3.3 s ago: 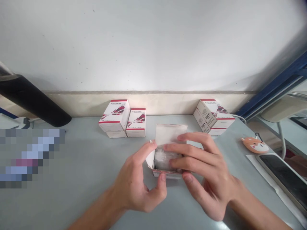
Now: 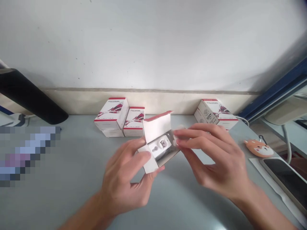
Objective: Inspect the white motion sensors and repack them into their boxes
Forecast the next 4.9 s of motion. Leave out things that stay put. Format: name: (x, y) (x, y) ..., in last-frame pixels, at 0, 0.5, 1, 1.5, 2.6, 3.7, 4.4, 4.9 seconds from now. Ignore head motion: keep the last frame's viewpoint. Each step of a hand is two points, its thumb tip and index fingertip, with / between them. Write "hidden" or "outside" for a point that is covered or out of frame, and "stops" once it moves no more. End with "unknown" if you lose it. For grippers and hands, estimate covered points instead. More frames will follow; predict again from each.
white and red detector box: (160, 148) (158, 150) (161, 154) (165, 156) (148, 137) (132, 110) stops
white and red detector box: (213, 112) (213, 112) (213, 112) (213, 112) (213, 112) (213, 112) (212, 114) (178, 138)
right hand: (187, 146)/(180, 149) (183, 149)/(180, 133) (176, 152)/(175, 146) (180, 147)/(185, 131) (161, 166)/(165, 125) (136, 128)/(121, 125) (209, 119)/(222, 108) (195, 129)/(176, 135)

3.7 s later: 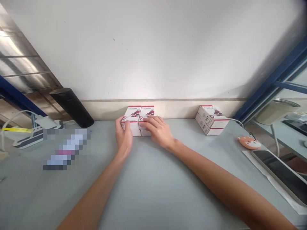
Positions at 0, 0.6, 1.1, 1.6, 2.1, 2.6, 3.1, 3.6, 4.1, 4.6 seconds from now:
white and red detector box: (209, 116) (208, 116) (183, 132) (177, 143) (194, 161) (179, 156) (178, 153) (178, 155) (166, 134) (178, 136)
white motion sensor: hidden hidden hidden hidden hidden (178, 155) (174, 147) (177, 149) (197, 125) (216, 116)
clear plastic bag: hidden hidden hidden hidden hidden (179, 154) (177, 145) (180, 146) (211, 123) (225, 116)
left hand: (127, 121)/(125, 117) (140, 126)/(132, 116) (167, 135)/(158, 122) (181, 151)/(172, 134) (197, 170)/(202, 158) (187, 165)/(180, 160) (179, 153)/(176, 161) (183, 153)/(180, 157) (175, 142)/(163, 124) (188, 130)/(184, 131)
right hand: (150, 127)/(139, 125) (206, 120)/(215, 111) (195, 125)/(182, 131) (186, 149)/(183, 132) (194, 135)/(190, 136) (198, 162)/(188, 155) (188, 140)/(188, 138) (182, 144)/(182, 142) (216, 115)/(213, 117) (228, 111)/(229, 115)

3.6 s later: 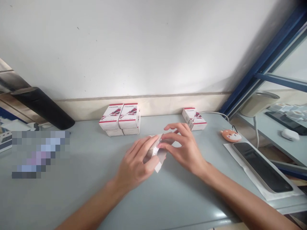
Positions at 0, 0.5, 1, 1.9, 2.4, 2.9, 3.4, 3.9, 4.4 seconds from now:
white and red detector box: (158, 155) (148, 133) (162, 134) (158, 130) stops
white motion sensor: (154, 149) (176, 124) (199, 112) (161, 150) (154, 154) (155, 156) (152, 155) (160, 155) (163, 158)
clear plastic bag: (156, 147) (181, 122) (201, 112) (165, 146) (177, 115) (164, 116) stops
left hand: (161, 153)/(157, 158) (155, 142)/(143, 124) (169, 129)/(168, 129) (148, 143)/(167, 147) (147, 143)/(164, 145) (148, 149)/(164, 149) (145, 149)/(161, 147) (153, 152)/(163, 148) (156, 159)/(162, 150)
right hand: (160, 144)/(160, 142) (194, 112)/(192, 114) (211, 106)/(212, 111) (174, 129)/(176, 133) (189, 113)/(195, 111) (184, 112)/(190, 108) (165, 134)/(159, 140) (179, 120)/(176, 128) (202, 104)/(199, 113)

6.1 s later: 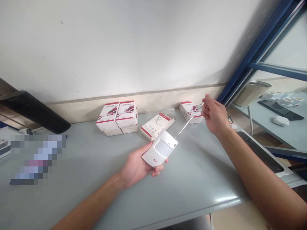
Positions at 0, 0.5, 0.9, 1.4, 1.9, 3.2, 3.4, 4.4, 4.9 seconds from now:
white motion sensor: (160, 149) (160, 148) (160, 149) (157, 150) (156, 150) (157, 152) (156, 152) (150, 145) (141, 137)
clear plastic bag: (162, 112) (162, 112) (162, 112) (162, 112) (162, 112) (162, 112) (162, 112) (162, 112) (169, 110)
left hand: (153, 142)/(167, 151) (154, 140)/(165, 149) (154, 141)/(166, 149) (151, 141)/(163, 149) (150, 141)/(162, 147) (150, 143)/(163, 147) (149, 143)/(163, 148) (143, 139)/(156, 141) (134, 134)/(148, 132)
right hand: (205, 93)/(203, 103) (217, 88)/(214, 99) (217, 89)/(213, 101) (210, 92)/(206, 99) (202, 97)/(204, 101) (193, 104)/(196, 106) (189, 107)/(193, 108) (175, 117)/(173, 113) (183, 104)/(182, 104)

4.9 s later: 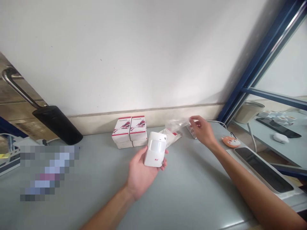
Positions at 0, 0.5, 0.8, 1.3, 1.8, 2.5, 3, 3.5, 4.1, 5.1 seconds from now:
white motion sensor: (155, 149) (164, 160) (162, 160) (164, 160) (160, 156) (163, 153) (169, 150) (168, 151) (164, 151) (160, 143)
clear plastic bag: (177, 125) (180, 134) (179, 133) (178, 133) (169, 133) (173, 136) (171, 137) (168, 146) (164, 151) (162, 143)
left hand: (150, 146)/(161, 145) (159, 154)/(172, 160) (158, 154)/(169, 162) (158, 153)/(172, 153) (156, 149)/(159, 140) (156, 147)/(161, 146) (167, 159)/(163, 143) (169, 162)/(163, 143) (169, 159)/(163, 148) (161, 152)/(146, 132)
right hand: (189, 120)/(188, 120) (187, 122)/(187, 123) (188, 123)/(188, 124) (187, 131)/(192, 128) (181, 127)/(172, 131) (170, 153)/(164, 152) (171, 159)/(167, 150) (173, 159)/(171, 156) (170, 173)/(163, 158) (174, 140)/(179, 143)

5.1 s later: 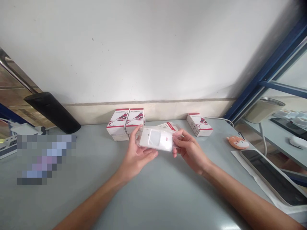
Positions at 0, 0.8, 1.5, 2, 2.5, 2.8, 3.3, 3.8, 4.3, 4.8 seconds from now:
white and red detector box: (165, 127) (165, 127) (165, 127) (165, 127) (169, 130) (165, 136) (160, 144) (160, 145) (160, 145) (158, 141)
white motion sensor: (156, 139) (159, 150) (158, 140) (161, 152) (187, 119) (184, 124) (177, 127) (173, 126) (173, 128) (171, 126)
clear plastic bag: (158, 139) (160, 150) (160, 140) (161, 151) (188, 117) (184, 122) (177, 125) (173, 124) (174, 126) (172, 125)
left hand: (157, 149)/(142, 126) (153, 142)/(154, 134) (149, 138)/(155, 151) unknown
right hand: (172, 137)/(178, 140) (172, 136)/(176, 143) (177, 133)/(177, 141) (165, 175)/(165, 138) (182, 128)/(184, 111) (181, 133)/(180, 117) (175, 138)/(175, 120) (175, 137)/(182, 114) (179, 135)/(183, 111) (176, 138)/(181, 119)

